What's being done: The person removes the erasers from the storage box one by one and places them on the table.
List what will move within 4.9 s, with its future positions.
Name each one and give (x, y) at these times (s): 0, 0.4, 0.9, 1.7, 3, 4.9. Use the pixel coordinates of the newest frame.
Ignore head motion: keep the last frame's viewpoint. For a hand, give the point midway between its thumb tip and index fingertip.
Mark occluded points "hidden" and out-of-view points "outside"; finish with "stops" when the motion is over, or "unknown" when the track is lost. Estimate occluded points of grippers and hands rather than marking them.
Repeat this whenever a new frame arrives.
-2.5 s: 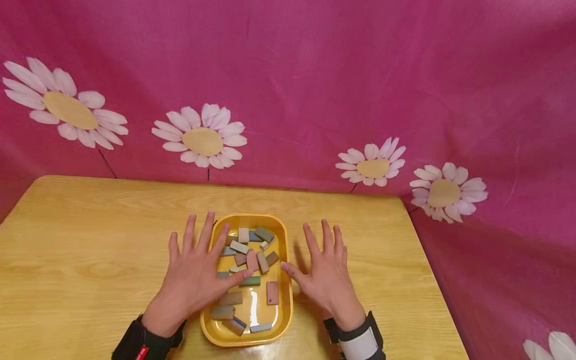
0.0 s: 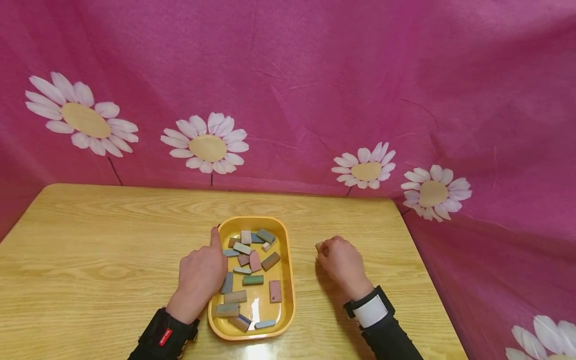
thin pale green eraser: (242, 270) (242, 270) hidden hidden (298, 234) (310, 251)
right hand: (322, 248) (286, 246) (247, 265) (251, 272) (297, 234) (320, 229)

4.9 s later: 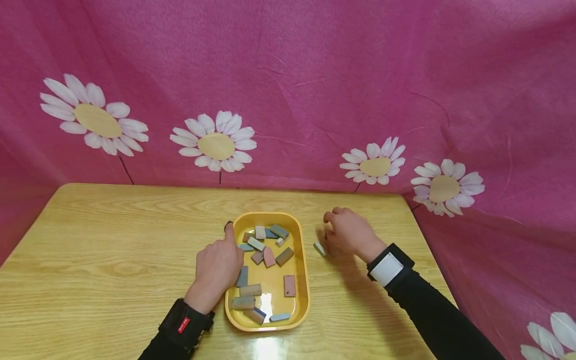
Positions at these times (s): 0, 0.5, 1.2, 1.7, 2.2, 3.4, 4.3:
pink eraser: (290, 286) hidden hidden (286, 289) (334, 266) hidden hidden
right hand: (328, 226) (287, 272) (284, 279) (286, 282) (330, 266) (279, 279) (260, 291)

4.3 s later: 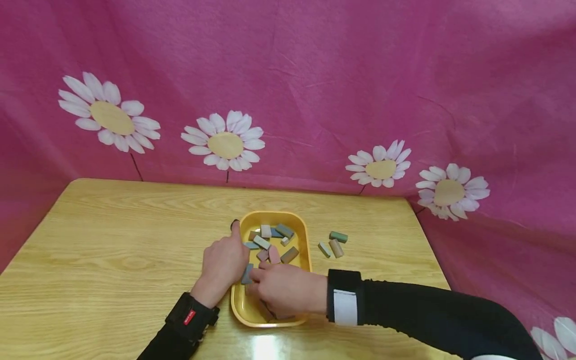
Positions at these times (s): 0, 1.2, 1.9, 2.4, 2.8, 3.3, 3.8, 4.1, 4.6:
pale mint eraser: (262, 242) (262, 242) (260, 242) (259, 241) (297, 228) (339, 213) (340, 216) stops

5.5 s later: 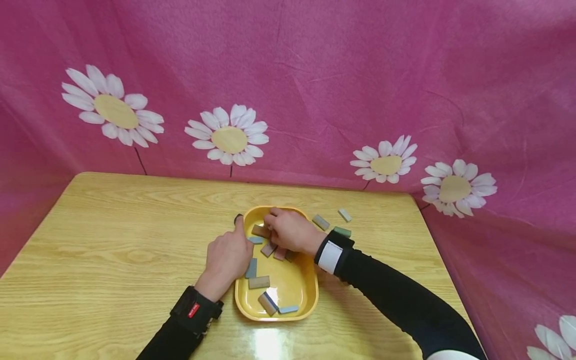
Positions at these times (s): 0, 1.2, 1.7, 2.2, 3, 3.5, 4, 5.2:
off-white eraser: (269, 225) (336, 216) stops
olive brown eraser: (261, 231) (261, 231) (261, 231) (259, 231) (268, 221) (318, 217) (322, 230) hidden
right hand: (276, 228) (340, 216) (315, 206) (266, 228) (274, 224) (320, 216) (322, 218) (260, 240)

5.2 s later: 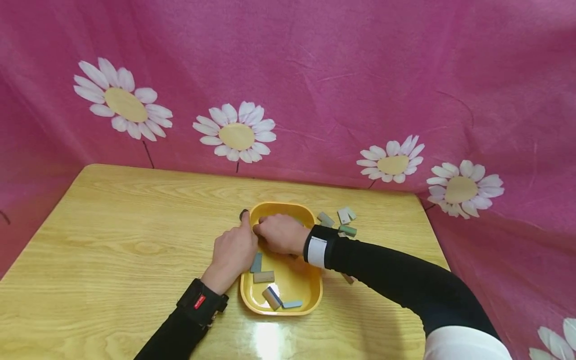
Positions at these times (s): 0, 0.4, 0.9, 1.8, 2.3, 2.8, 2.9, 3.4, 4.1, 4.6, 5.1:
light blue eraser: hidden (269, 227) (329, 241) (329, 258) stops
long beige eraser: (264, 277) (264, 277) (264, 277) (264, 277) (264, 277) (278, 265) (281, 262) (298, 248) (360, 246) stops
right hand: (265, 236) (278, 231) (331, 243) (326, 245) (270, 272) (271, 287) (271, 288) (305, 253) (357, 245) (302, 236) (266, 263)

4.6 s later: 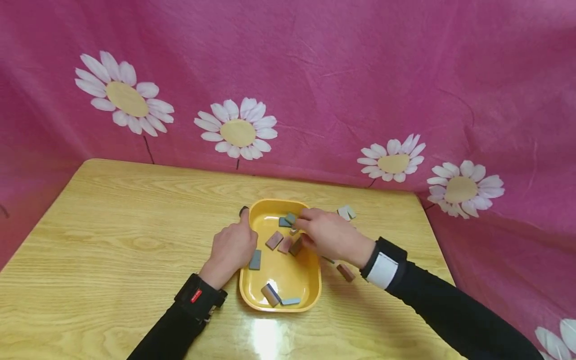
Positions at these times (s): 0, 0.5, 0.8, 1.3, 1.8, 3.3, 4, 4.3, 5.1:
blue-grey eraser: (255, 260) (255, 260) (258, 255) (275, 257) (322, 218) (328, 208) stops
tan eraser with blue stripe: (271, 295) (271, 295) (271, 295) (271, 295) (271, 295) (271, 295) (286, 275) (327, 261) (327, 280)
right hand: (302, 234) (266, 261) (262, 268) (278, 256) (317, 221) (274, 272) (288, 270) (324, 260) (326, 254)

